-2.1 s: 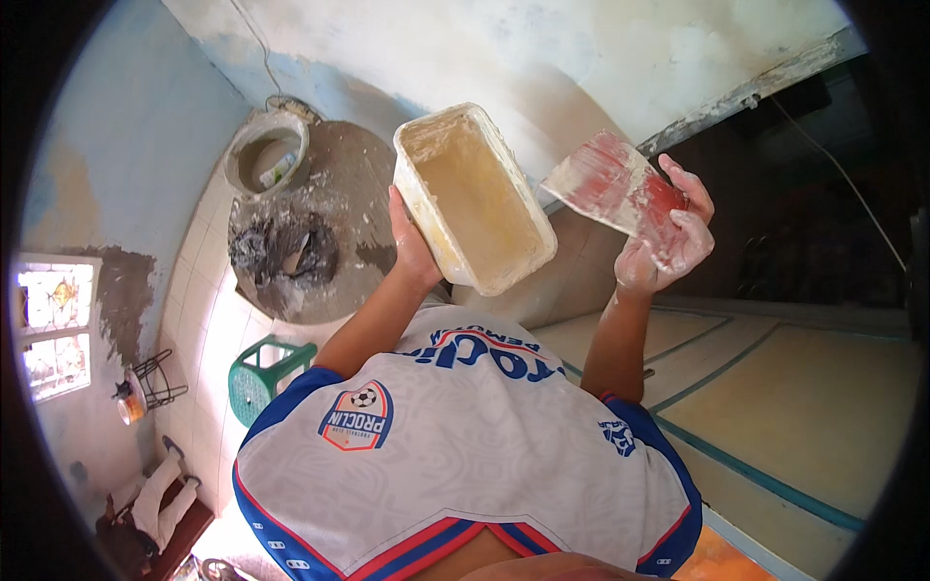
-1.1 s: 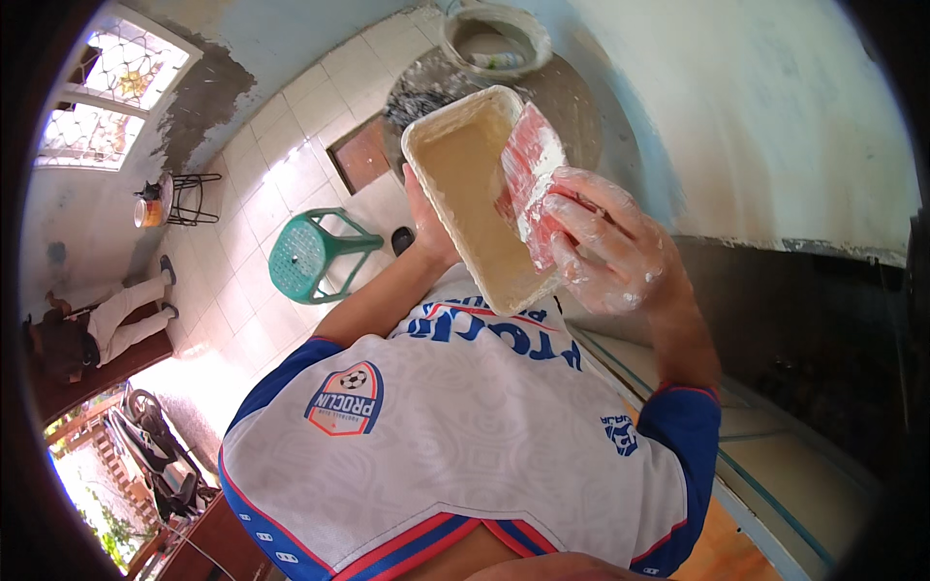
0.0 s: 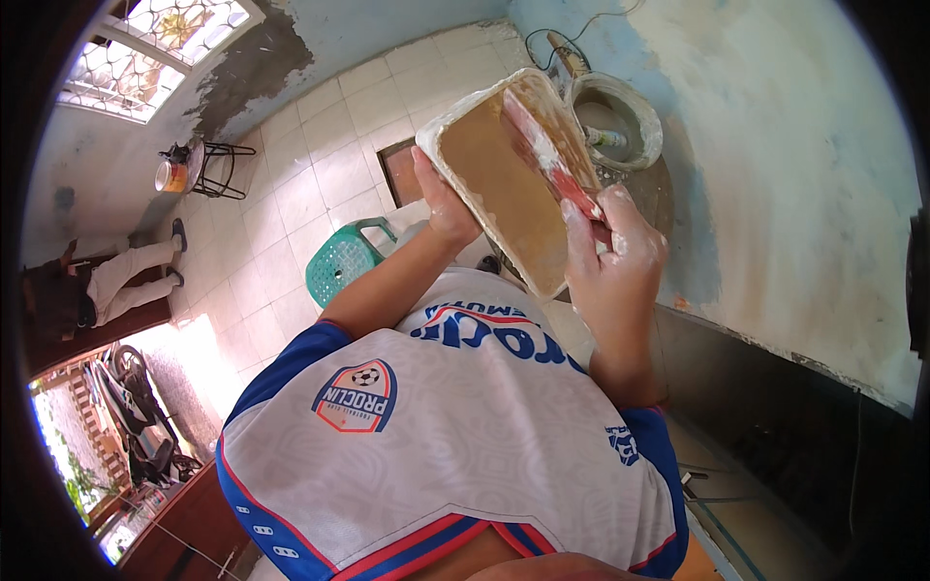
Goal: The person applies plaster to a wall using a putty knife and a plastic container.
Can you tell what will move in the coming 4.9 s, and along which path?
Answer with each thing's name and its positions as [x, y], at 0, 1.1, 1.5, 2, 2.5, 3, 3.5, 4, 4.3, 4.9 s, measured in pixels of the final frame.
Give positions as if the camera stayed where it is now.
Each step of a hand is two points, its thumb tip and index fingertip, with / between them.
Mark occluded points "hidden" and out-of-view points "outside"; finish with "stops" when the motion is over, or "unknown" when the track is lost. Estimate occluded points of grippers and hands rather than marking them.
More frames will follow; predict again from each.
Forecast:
white rectangular plastic container: [509, 177] [312, 24] [317, 3] outside outside outside outside outside outside outside
red putty knife: [549, 157] [327, 33] [337, 7] outside outside outside outside outside outside outside
left hand: [417, 150]/[473, 125] [297, 52]/[362, 21] [305, 25]/[372, 3] outside outside outside outside outside outside outside
right hand: [574, 207]/[586, 213] [352, 51]/[353, 40] [349, 26]/[356, 16] outside outside outside outside outside outside outside

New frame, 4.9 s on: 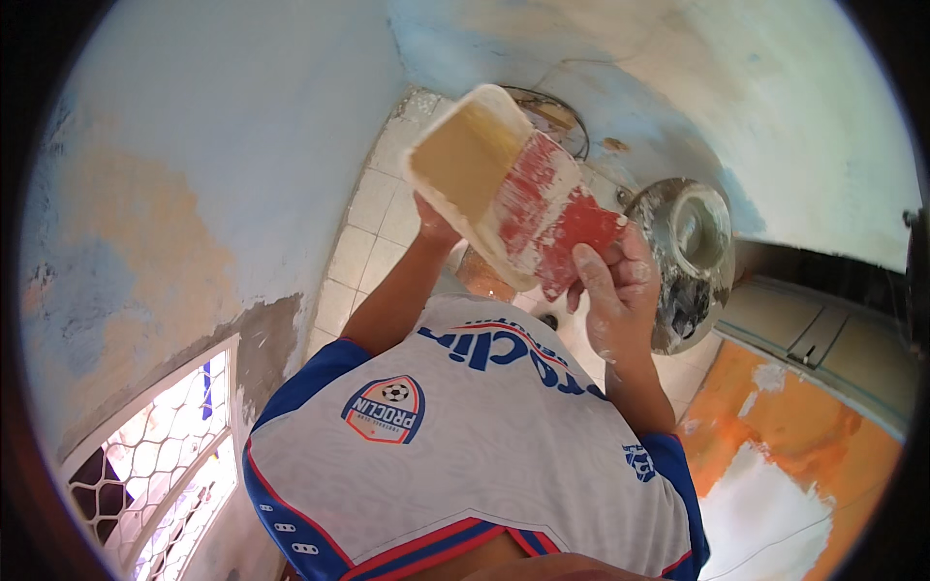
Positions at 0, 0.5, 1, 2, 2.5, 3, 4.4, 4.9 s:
white rectangular plastic container: [477, 174] [652, 300] [651, 313] [670, 304] stops
red putty knife: [555, 215] [711, 336] [680, 321] [680, 309] [667, 309] [662, 306] [676, 300] [657, 309]
left hand: [422, 179]/[447, 143] [611, 270]/[640, 271] [619, 278]/[636, 288] [628, 278]/[625, 276] [632, 306]/[627, 299] [633, 302]/[630, 297] [639, 303]/[632, 283] [637, 303]/[635, 282]
right hand: [583, 245]/[583, 216] [718, 356]/[720, 342] [687, 334]/[690, 321] [687, 319]/[687, 304] [676, 316]/[676, 301] [667, 310]/[669, 296] [677, 317]/[675, 307] [661, 317]/[656, 309]

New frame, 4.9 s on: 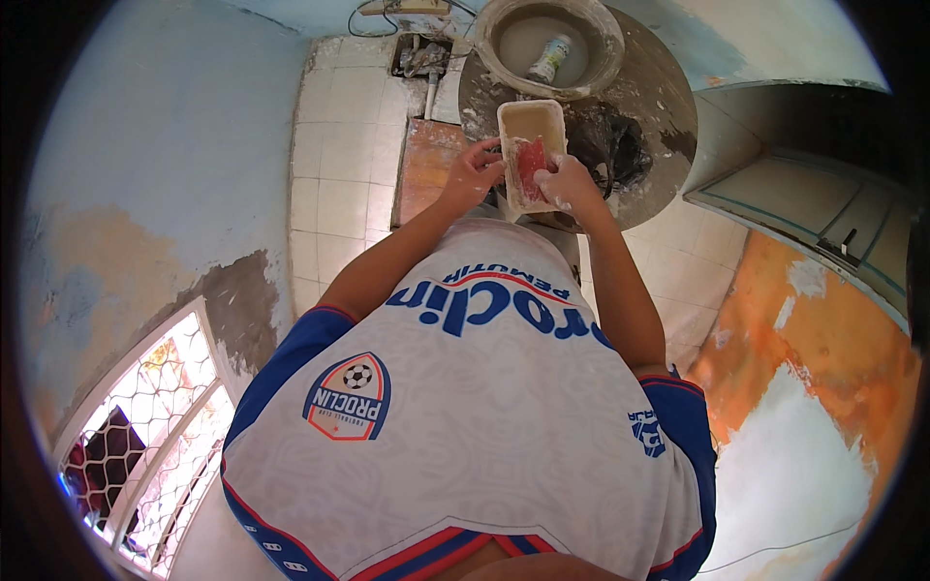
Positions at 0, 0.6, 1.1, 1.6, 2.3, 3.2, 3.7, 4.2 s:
red putty knife: [530, 166] [529, 159] [526, 151] [537, 146] [522, 145] [516, 150] [520, 145] [521, 139]
right hand: [534, 175]/[536, 167] [528, 153]/[537, 166] [524, 152]/[535, 164] [535, 141]/[546, 156] [524, 156]/[531, 156] [517, 158]/[523, 157] [523, 152]/[526, 156] [520, 145]/[524, 147]

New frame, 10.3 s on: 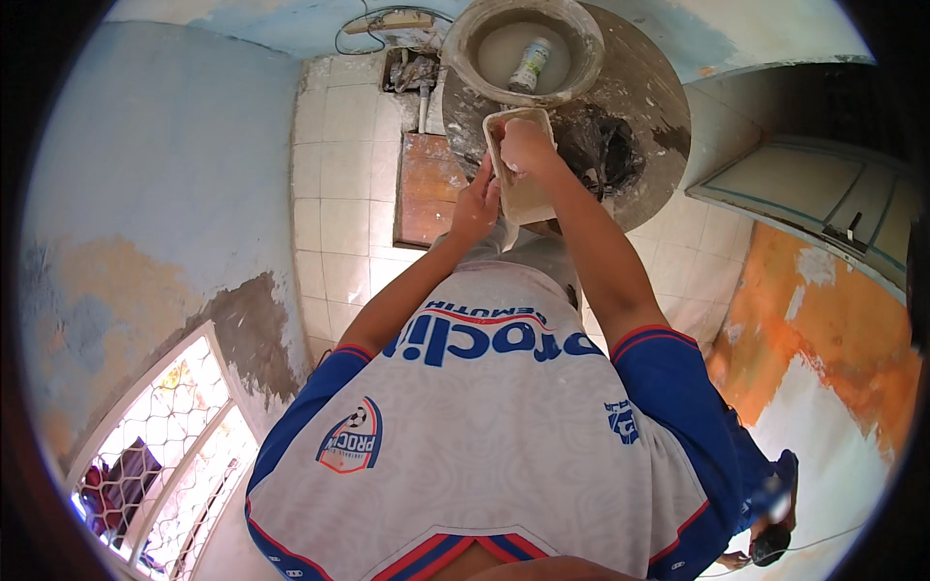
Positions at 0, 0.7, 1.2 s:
red putty knife: [508, 138] [521, 137] [585, 166]
left hand: [495, 185]/[487, 156] [495, 180]/[485, 150] [485, 150]/[475, 128]
right hand: [505, 146]/[508, 144] [517, 149]/[526, 150] [586, 168]/[591, 167]

